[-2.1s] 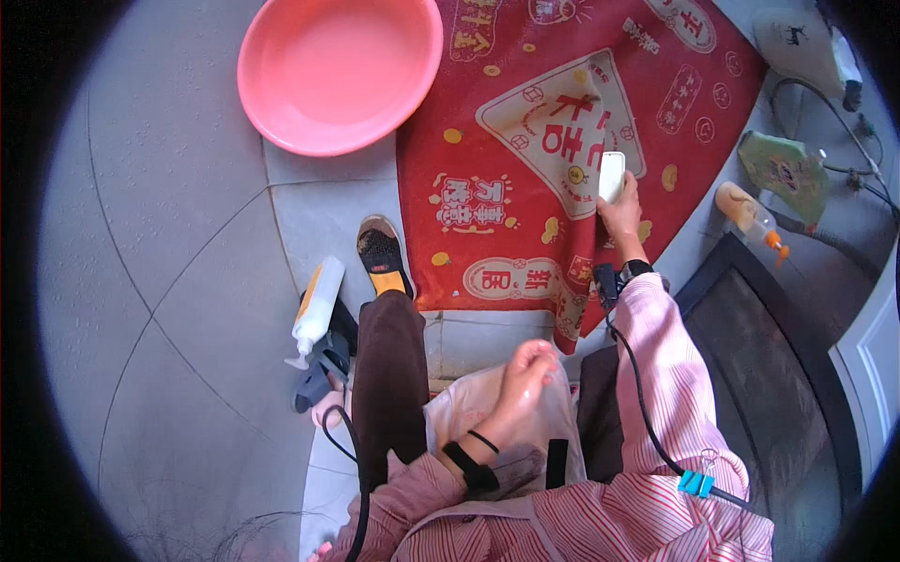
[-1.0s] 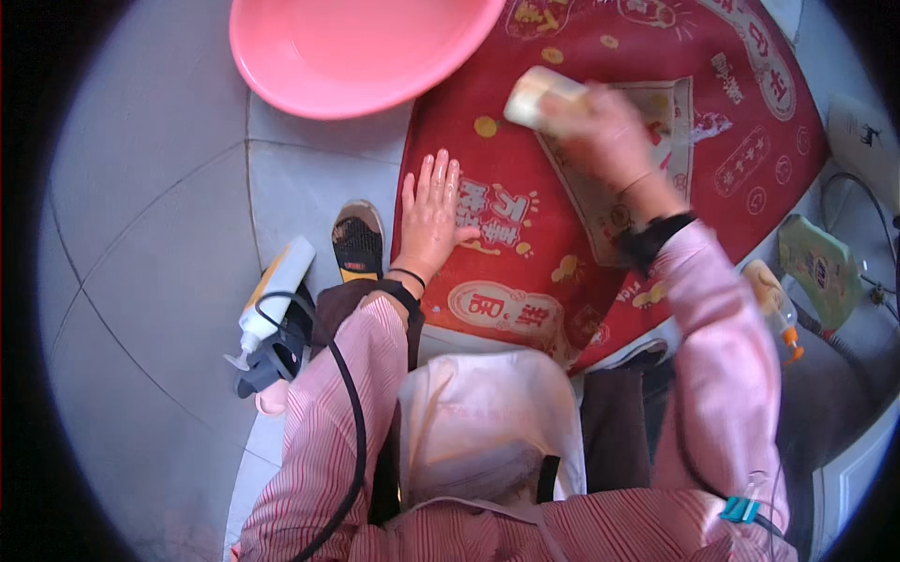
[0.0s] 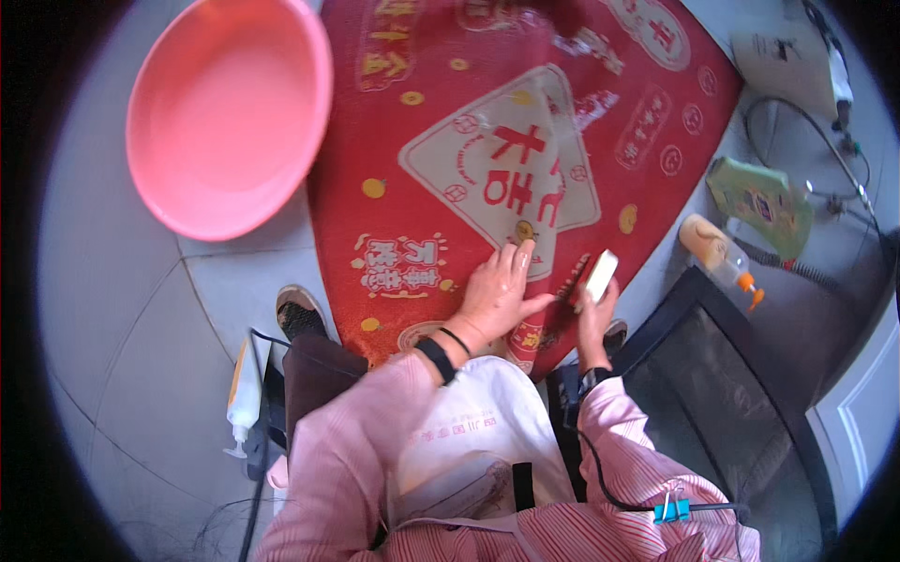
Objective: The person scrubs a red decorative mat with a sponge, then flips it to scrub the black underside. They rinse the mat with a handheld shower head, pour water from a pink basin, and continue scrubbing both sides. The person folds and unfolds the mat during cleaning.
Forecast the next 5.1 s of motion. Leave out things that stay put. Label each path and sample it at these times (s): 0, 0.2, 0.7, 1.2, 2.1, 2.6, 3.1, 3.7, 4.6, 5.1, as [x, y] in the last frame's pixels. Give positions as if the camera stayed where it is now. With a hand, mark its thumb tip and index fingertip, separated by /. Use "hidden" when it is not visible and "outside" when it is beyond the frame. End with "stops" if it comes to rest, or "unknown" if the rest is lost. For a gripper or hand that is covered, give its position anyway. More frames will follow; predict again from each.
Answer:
red decorative mat with black underside: [499, 162] [508, 159] [480, 157] [505, 136] [505, 136] [505, 136] [505, 136] [505, 136] [498, 117] [515, 166]
white scrub brush with red bristles: [596, 278] [584, 283] [652, 91] [645, 63] [727, 83] [713, 117] [712, 113] [718, 124] [653, 96] outside
left hand: [544, 296]/[527, 242] [525, 271]/[519, 236] [432, 272]/[436, 247] [500, 218]/[498, 150] [491, 219]/[491, 159] [492, 216]/[493, 155] unknown
right hand: [579, 285]/[602, 273] [562, 295]/[592, 274] [646, 114]/[673, 88] [642, 86]/[669, 58] [707, 80]/[722, 79] [690, 123]/[713, 114] [681, 129]/[696, 114] [695, 124]/[720, 122] [634, 110]/[660, 92] [604, 0]/outside

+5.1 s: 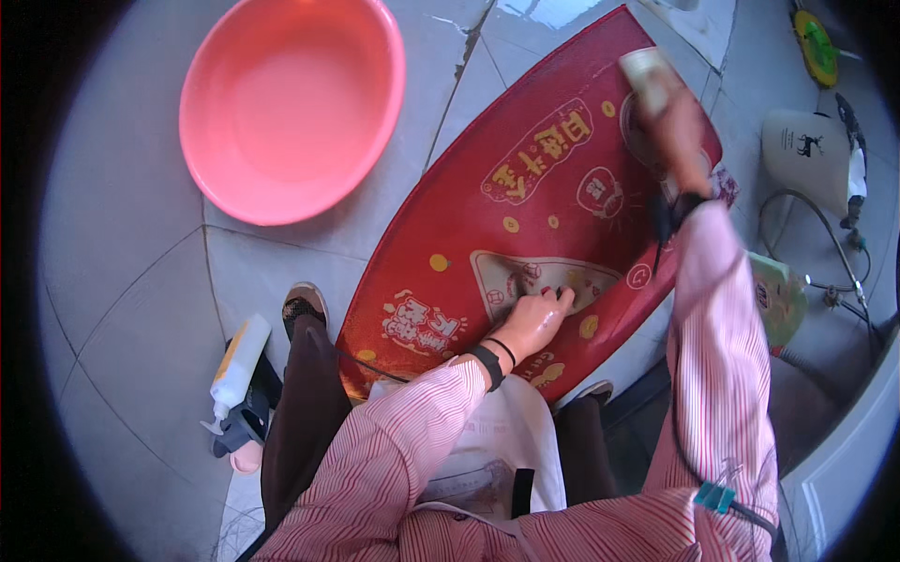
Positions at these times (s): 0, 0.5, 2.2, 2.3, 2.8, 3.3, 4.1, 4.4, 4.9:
red decorative mat with black underside: [534, 232] [543, 242] [570, 239] [553, 255] [526, 256] [579, 271] hidden hidden hidden
white scrub brush with red bristles: [648, 80] [594, 59] [623, 144] [539, 186] [532, 184] [657, 258] [673, 517] [688, 524] [665, 517]
left hand: [559, 321]/[563, 296] [466, 272]/[458, 215] [508, 182]/[500, 165] [455, 245]/[455, 236] [401, 284]/[399, 274] [480, 255]/[475, 244] unknown
right hand: [641, 91]/[649, 70] [588, 79]/[596, 51] [610, 177]/[634, 143] [552, 219]/[543, 183] [555, 207]/[540, 183] [667, 279]/[650, 235] [682, 539]/[663, 493] [691, 548]/[684, 501] [679, 519]/[674, 488]

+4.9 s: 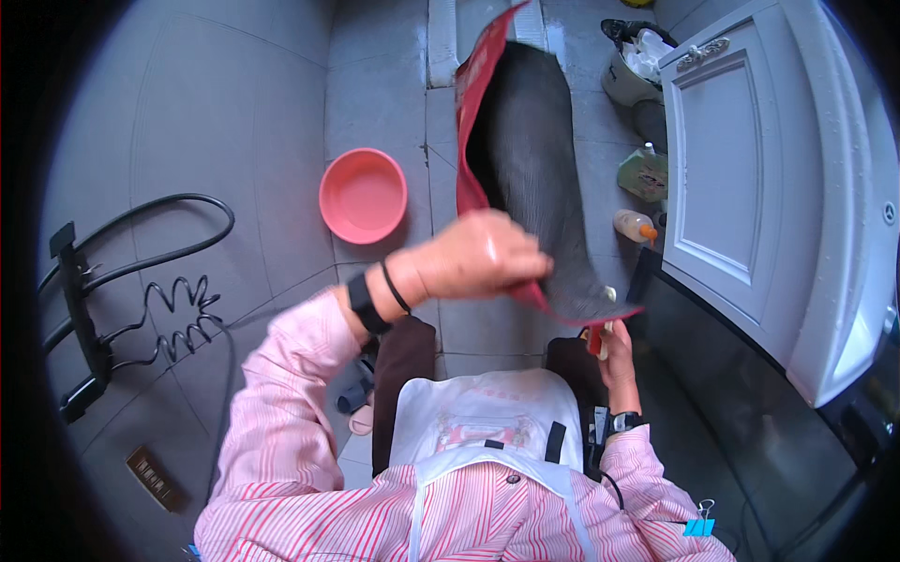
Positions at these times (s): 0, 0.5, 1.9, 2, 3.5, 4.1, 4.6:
red decorative mat with black underside: [527, 162] [479, 195] [466, 232] [466, 232] [466, 232] [466, 232] [409, 238]
white scrub brush with red bristles: [599, 332] [571, 306] [558, 261] [550, 265] [526, 276] [532, 278] [497, 211]
pink plastic basin: [363, 195] [363, 195] [363, 195] [355, 198] [560, 194] [590, 172] [590, 172]
left hand: [521, 272]/[544, 267] [505, 329]/[509, 310] [377, 230]/[381, 233] [371, 230]/[377, 232] [533, 217]/[534, 212] [549, 211]/[547, 201] [407, 242]/[394, 230]
right hand: [604, 326]/[598, 310] [569, 315]/[576, 293] [560, 247]/[555, 246] [551, 250]/[546, 250] [517, 265]/[519, 256] [526, 258]/[526, 255] [498, 190]/[498, 194]

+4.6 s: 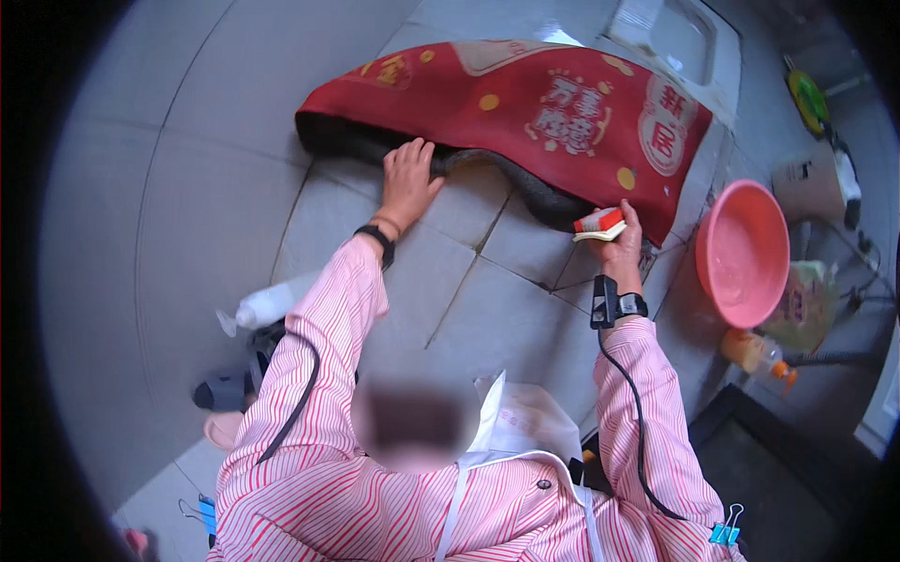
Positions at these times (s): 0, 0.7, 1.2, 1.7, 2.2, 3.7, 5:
red decorative mat with black underside: [520, 119] [420, 204] [449, 188] [497, 170] [499, 177] [593, 214] [537, 168]
white scrub brush with red bristles: [599, 225] outside [583, 260] [648, 266] [594, 414] [578, 329] [642, 144]
left hand: [439, 178]/[434, 144] [470, 335]/[466, 313] [431, 233]/[425, 236] [377, 98]/[341, 71] [372, 8]/[364, 11] [664, 64]/[663, 59] [526, 349]/[536, 288]
right hand: [624, 196]/[614, 202] outside [577, 268]/[597, 231] [644, 250]/[666, 226] [575, 405]/[579, 377] [594, 298]/[590, 292] [631, 162]/[637, 144]

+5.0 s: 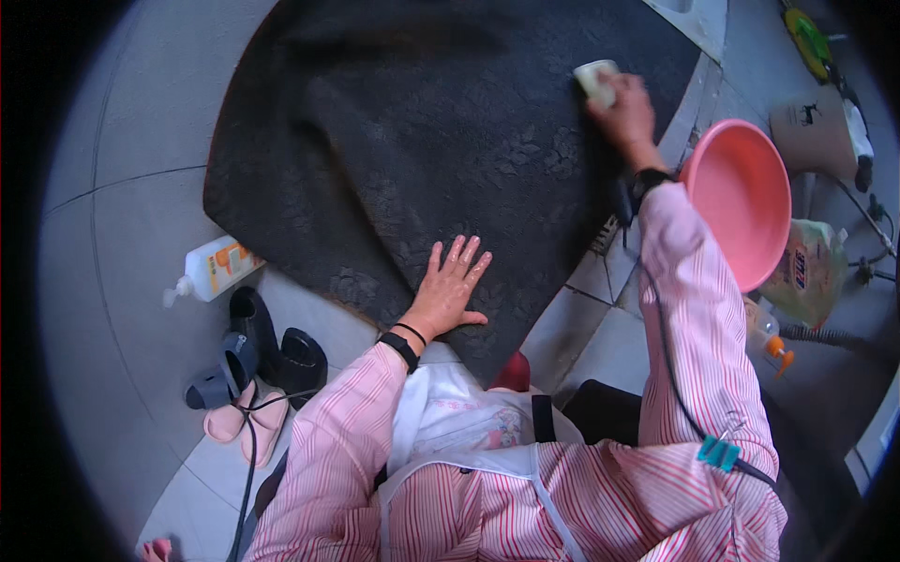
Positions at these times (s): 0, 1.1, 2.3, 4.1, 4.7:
red decorative mat with black underside: [436, 155] [436, 155] [436, 155] [436, 155] [431, 136]
white scrub brush with red bristles: [598, 84] [439, 186] [519, 197] [510, 187] [413, 302]
left hand: [484, 320]/[487, 254] [484, 318]/[487, 255] [254, 124]/[247, 114] unknown
right hand: [587, 106]/[592, 85] [464, 156]/[465, 143] [515, 215]/[510, 192] [510, 203]/[521, 169] [429, 302]/[420, 289]

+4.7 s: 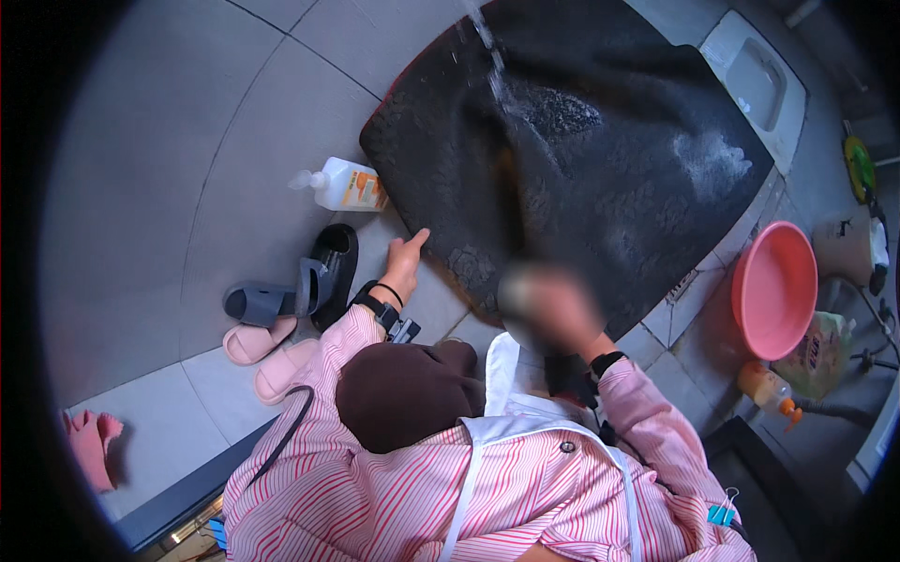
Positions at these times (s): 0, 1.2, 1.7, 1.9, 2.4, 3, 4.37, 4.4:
red decorative mat with black underside: [570, 169] [620, 177] [617, 183] [614, 177] [607, 163] [607, 168] [609, 199] [611, 198]
white scrub brush with red bristles: [519, 294] [561, 281] [624, 277] [570, 218] [554, 185] [585, 211] [696, 163] [698, 159]
left hand: [425, 232]/[412, 236] [519, 112]/[540, 118] [536, 161]/[539, 155] [521, 185]/[527, 183] [517, 201]/[517, 207] [523, 206]/[520, 210] [521, 200]/[520, 203] [521, 198]/[521, 201]
right hand: [534, 298]/[529, 285] [568, 309]/[571, 272] [618, 296]/[629, 272] [566, 242]/[576, 212] [551, 204]/[555, 179] [572, 226]/[578, 203] [653, 187]/[660, 175] [658, 185]/[666, 173]

